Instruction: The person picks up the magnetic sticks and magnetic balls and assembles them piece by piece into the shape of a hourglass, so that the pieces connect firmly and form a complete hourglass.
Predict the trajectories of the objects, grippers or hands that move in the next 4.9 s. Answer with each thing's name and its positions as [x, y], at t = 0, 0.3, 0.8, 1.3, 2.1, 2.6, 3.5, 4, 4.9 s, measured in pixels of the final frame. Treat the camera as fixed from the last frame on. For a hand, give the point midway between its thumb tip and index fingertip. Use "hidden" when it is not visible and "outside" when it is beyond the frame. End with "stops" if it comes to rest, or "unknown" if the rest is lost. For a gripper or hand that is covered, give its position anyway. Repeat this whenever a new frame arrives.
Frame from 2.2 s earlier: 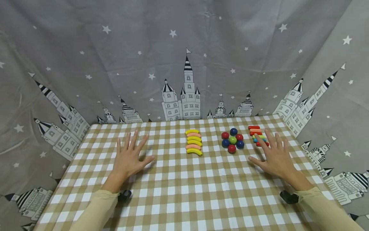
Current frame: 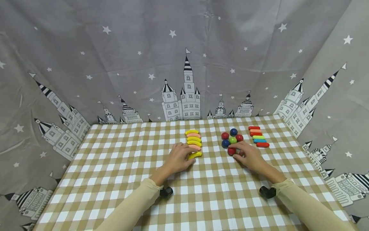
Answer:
yellow curved magnetic stick: [195, 155] [195, 155] [194, 156] [191, 156] [192, 156] [193, 155] [194, 158] [189, 162] [183, 165]
red magnetic ball: [232, 151] [231, 152] [231, 152] [229, 153] [213, 153] [206, 154] [202, 156] [197, 159] [191, 162]
left hand: [190, 155] [190, 155] [189, 156] [186, 157] [187, 157] [188, 157] [189, 158] [184, 162] [177, 166]
right hand: [224, 151] [223, 152] [223, 152] [222, 154] [206, 154] [200, 155] [195, 156] [189, 159] [190, 157]

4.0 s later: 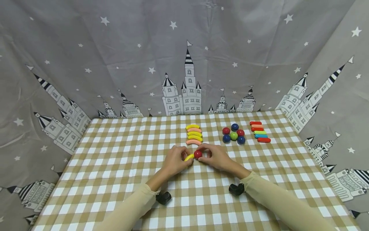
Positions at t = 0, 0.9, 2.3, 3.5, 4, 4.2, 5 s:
yellow curved magnetic stick: [189, 157] [183, 160] [182, 164] [181, 166] [181, 165] [180, 164] [183, 162]
red magnetic ball: [198, 154] [192, 157] [189, 157] [188, 157] [188, 157] [188, 156] [190, 152]
pink curved magnetic stick: [194, 141] [194, 141] [194, 142] [206, 150] [207, 149] stops
left hand: [184, 157] [178, 161] [184, 157] [183, 157] [183, 156] [183, 156] [185, 152]
right hand: [190, 154] [191, 152] [186, 142] [199, 149] [197, 150] [197, 150] [200, 148]

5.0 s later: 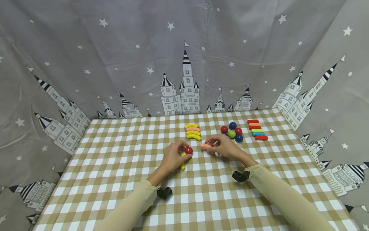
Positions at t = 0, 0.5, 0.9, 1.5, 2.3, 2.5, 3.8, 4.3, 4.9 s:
yellow curved magnetic stick: [182, 160] [183, 160] [184, 161] [186, 165] [189, 169] stops
pink curved magnetic stick: [207, 146] [203, 147] [200, 148] [198, 149] stops
blue magnetic ball: [239, 138] [239, 138] [239, 138] [239, 138] [239, 138] [239, 138] [238, 139] [235, 142] [231, 145]
right hand: [199, 146] [195, 147] [192, 148] [191, 148] [199, 146] [206, 144] [230, 138] [228, 142] [224, 145]

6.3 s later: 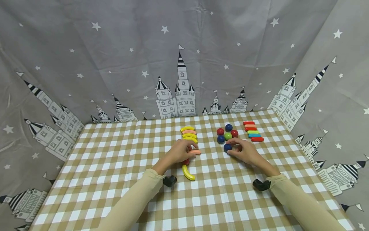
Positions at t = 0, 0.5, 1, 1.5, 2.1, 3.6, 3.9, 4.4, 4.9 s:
yellow curved magnetic stick: [187, 174] [187, 174] [188, 175] [189, 176] [189, 177] [188, 179] [188, 181] [185, 182] [185, 182]
red magnetic ball: [186, 162] [185, 162] [185, 164] [185, 165] [185, 165] [183, 168] [181, 170] [177, 173] [177, 173]
pink curved magnetic stick: [194, 152] [194, 152] [192, 152] [192, 152] [191, 152] [188, 154] [185, 156] [181, 158] hidden
blue magnetic ball: [227, 148] [228, 148] [223, 148] [212, 150] [201, 152] [198, 154] [193, 154] [189, 155] [189, 155]
left hand: [191, 151] [191, 151] [188, 151] [188, 152] [188, 152] [185, 153] [180, 155] [176, 158] [185, 154]
right hand: [220, 147] [220, 148] [216, 148] [204, 150] [194, 152] stops

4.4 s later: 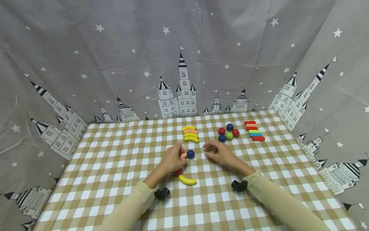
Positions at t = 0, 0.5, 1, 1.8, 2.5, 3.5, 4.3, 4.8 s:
yellow curved magnetic stick: [191, 139] [191, 139] [191, 139] [191, 139] [193, 142] [200, 146] [202, 145] [206, 143]
left hand: [177, 157] [186, 153] [184, 153] stops
right hand: [197, 151] [197, 150] [196, 148] [186, 139] [190, 142] [193, 143] [193, 144] [197, 143]

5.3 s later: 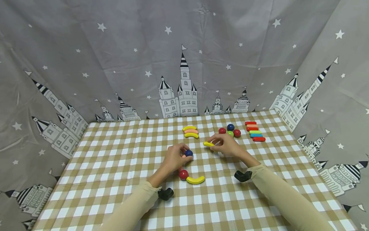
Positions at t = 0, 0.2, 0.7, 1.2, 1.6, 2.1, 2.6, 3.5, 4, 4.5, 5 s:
yellow curved magnetic stick: [195, 181] [200, 178] [203, 177] [203, 177] [206, 177] [208, 177] stops
red magnetic ball: [183, 175] [188, 174] [190, 174] [190, 174] [193, 174] [196, 176] stops
yellow curved magnetic stick: [209, 144] [209, 145] [204, 147] [199, 150] [199, 151] [200, 152] stops
right hand: [202, 145] [201, 146] [197, 148] [193, 150] [193, 150] [193, 151] [198, 148] [225, 134] [228, 131] [230, 131] [230, 133]

